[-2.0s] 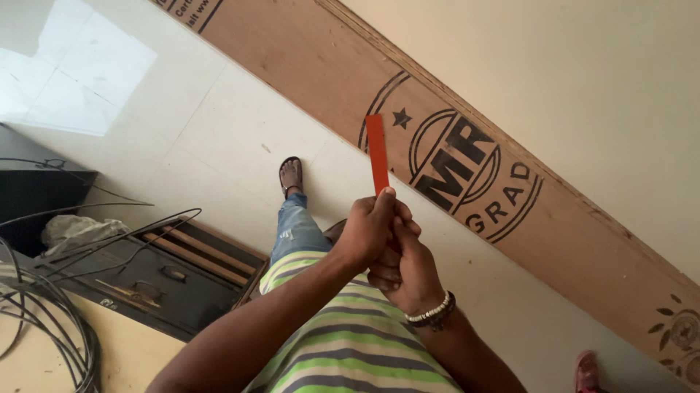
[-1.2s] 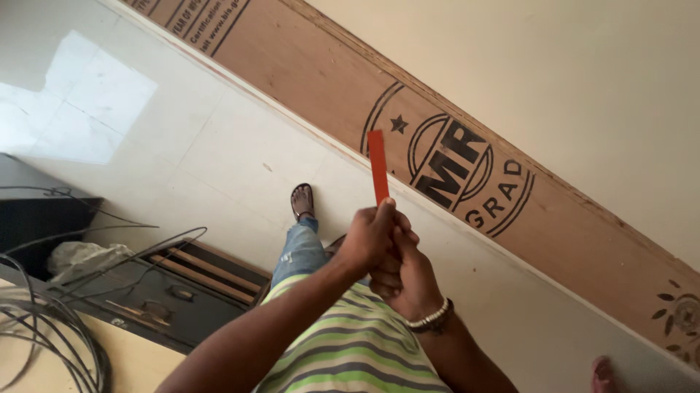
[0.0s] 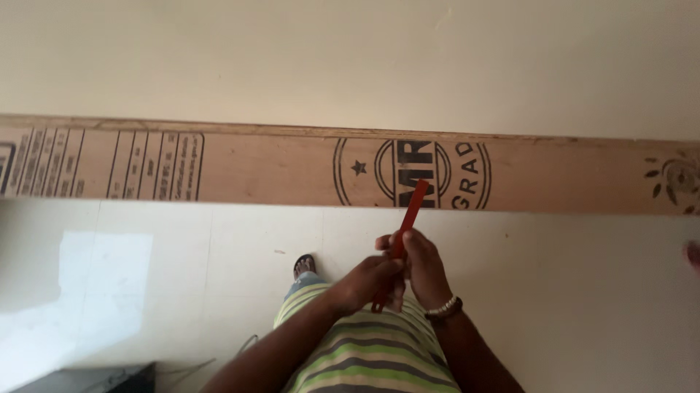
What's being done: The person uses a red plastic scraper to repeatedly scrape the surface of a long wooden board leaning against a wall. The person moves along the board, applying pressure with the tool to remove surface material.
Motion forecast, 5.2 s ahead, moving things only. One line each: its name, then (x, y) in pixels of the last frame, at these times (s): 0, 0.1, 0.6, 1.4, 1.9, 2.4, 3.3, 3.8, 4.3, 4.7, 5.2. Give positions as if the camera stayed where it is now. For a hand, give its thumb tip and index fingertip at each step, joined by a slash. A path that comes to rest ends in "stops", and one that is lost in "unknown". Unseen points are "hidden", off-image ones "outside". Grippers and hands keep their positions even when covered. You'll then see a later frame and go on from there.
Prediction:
red flat scraper: (400, 242) (391, 231) (341, 231) (324, 219) (346, 220) (346, 215) (347, 214) (358, 204) (367, 197) (363, 199) (347, 209)
left hand: (395, 258)/(406, 278) (375, 261)/(384, 284) (330, 246)/(324, 274) (310, 238)/(307, 267) (328, 236)/(342, 258) (332, 229)/(335, 252) (332, 224)/(333, 245) (345, 216)/(345, 232) (350, 216)/(351, 230) (347, 215)/(349, 230) (333, 219)/(334, 237)
right hand: (412, 228)/(392, 241) (400, 222)/(384, 233) (337, 233)/(324, 241) (318, 224)/(305, 238) (347, 212)/(369, 181) (356, 203)/(370, 173) (362, 206)/(376, 174) (376, 190)/(386, 163) (382, 183)/(392, 157) (379, 186)/(388, 156) (364, 190)/(380, 161)

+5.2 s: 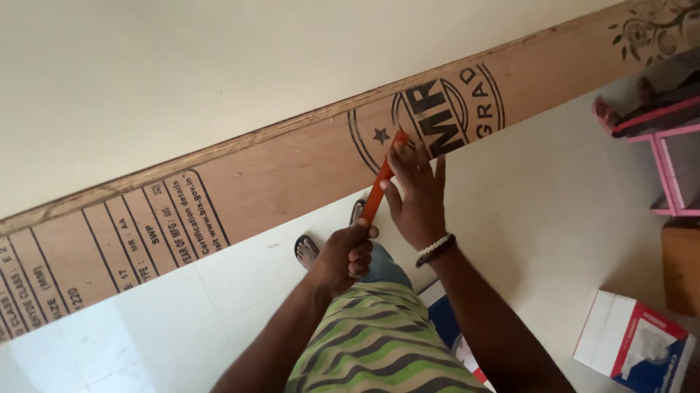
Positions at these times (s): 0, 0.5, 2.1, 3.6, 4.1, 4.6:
red flat scraper: (375, 198) (377, 188) (374, 219) (433, 198) (376, 217) (369, 215)
left hand: (363, 213)/(373, 229) (366, 209)/(373, 224) (353, 249)/(375, 261) unknown
right hand: (383, 174)/(391, 140) (389, 162)/(391, 138) (387, 188)/(392, 162) (441, 192)/(460, 169) (405, 207)/(422, 173) (398, 187)/(411, 159)

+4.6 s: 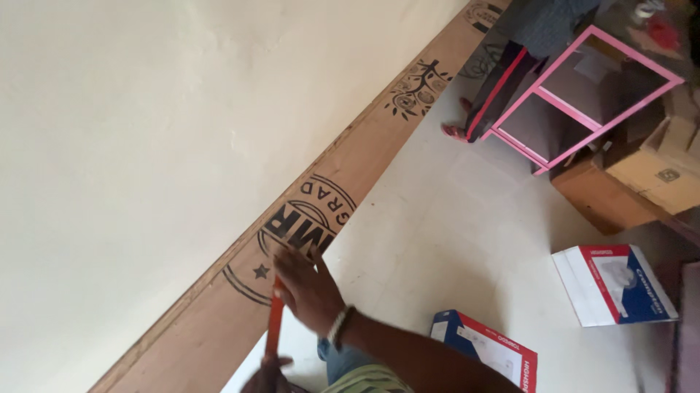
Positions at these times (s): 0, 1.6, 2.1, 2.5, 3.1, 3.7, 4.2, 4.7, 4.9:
red flat scraper: (275, 321) (259, 286) (252, 296) (270, 303) (269, 315) (258, 308) (267, 309) (272, 322) (274, 304)
left hand: (268, 333)/(290, 342) (254, 322)/(247, 299) (238, 334)/(235, 319) (256, 354)/(253, 335) (281, 320)/(256, 295) (273, 368)/(242, 321) (284, 386)/(249, 326) outside/(250, 332) (286, 382)/(254, 320)
right hand: (278, 284)/(276, 255) (260, 251)/(262, 229) (264, 257)/(258, 237) (275, 250)/(269, 228) (247, 265)/(273, 223) (240, 256)/(268, 212) (260, 245)/(274, 210) (259, 266)/(278, 222) (256, 236)/(278, 208)

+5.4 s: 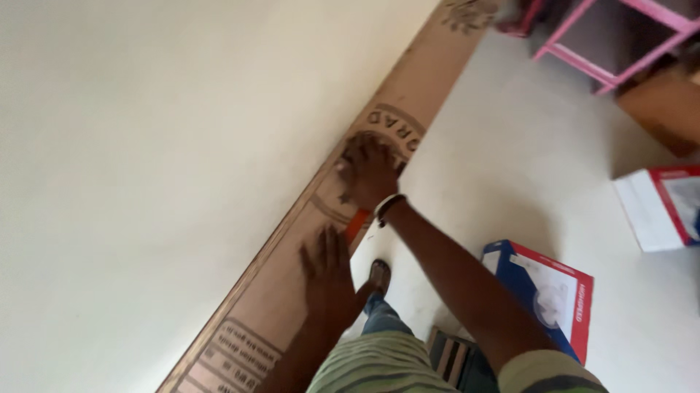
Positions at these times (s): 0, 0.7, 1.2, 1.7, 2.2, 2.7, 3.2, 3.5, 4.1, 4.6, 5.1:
red flat scraper: (355, 226) (357, 228) (350, 231) (360, 201) (374, 216) (368, 228) (367, 227) (373, 218) (377, 223) (374, 218) (377, 214)
left hand: (374, 277)/(337, 231) (375, 258)/(330, 219) (353, 263)/(325, 233) (356, 241)/(354, 232) (376, 238)/(365, 239) (358, 222)/(381, 215) (359, 227)/(382, 223) (367, 220)/(383, 213) (370, 225)/(390, 223) (369, 223)/(386, 225) (371, 221)/(390, 218)
right hand: (340, 168)/(350, 146) (341, 163)/(353, 136) (345, 158)/(347, 144) (392, 202)/(387, 216) (378, 221)/(381, 242) (373, 224)/(386, 247) (371, 224)/(369, 239) (376, 219)/(379, 233) (379, 222)/(377, 234) (378, 221)/(379, 231) (380, 217)/(380, 229)

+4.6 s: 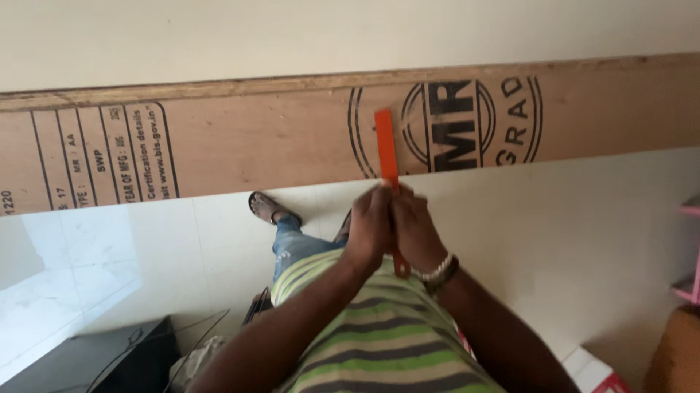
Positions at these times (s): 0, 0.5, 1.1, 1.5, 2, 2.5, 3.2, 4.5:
red flat scraper: (392, 191) (398, 190) (398, 191) (390, 191) (392, 203) (400, 198) (403, 202) (382, 182)
left hand: (384, 191)/(396, 207) (387, 191)/(406, 204) (391, 187)/(405, 202) (379, 182)/(400, 191) (391, 199)/(396, 206) (392, 189)/(409, 202) (402, 201)/(417, 210) (380, 170)/(408, 178)
right hand: (394, 197)/(384, 205) (399, 196)/(387, 205) (399, 193)/(386, 203) (390, 188)/(380, 205) (390, 196)/(377, 204) (402, 198)/(384, 207) (407, 208)/(391, 222) (395, 180)/(384, 206)

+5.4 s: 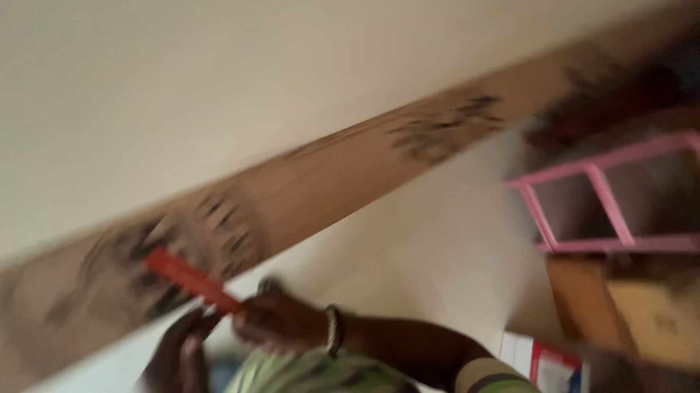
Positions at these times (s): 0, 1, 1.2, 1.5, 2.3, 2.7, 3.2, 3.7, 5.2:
red flat scraper: (222, 300) (286, 301) (269, 315) (228, 342) (210, 295) (209, 309) (152, 331) (172, 337) (161, 328)
right hand: (239, 320)/(256, 345) (305, 299)/(296, 323) (281, 323)/(270, 344) (240, 351)/(232, 375) (201, 293)/(200, 300) (203, 309)/(195, 314) (145, 331)/(140, 342) (177, 328)/(148, 361) (159, 345)/(169, 341)

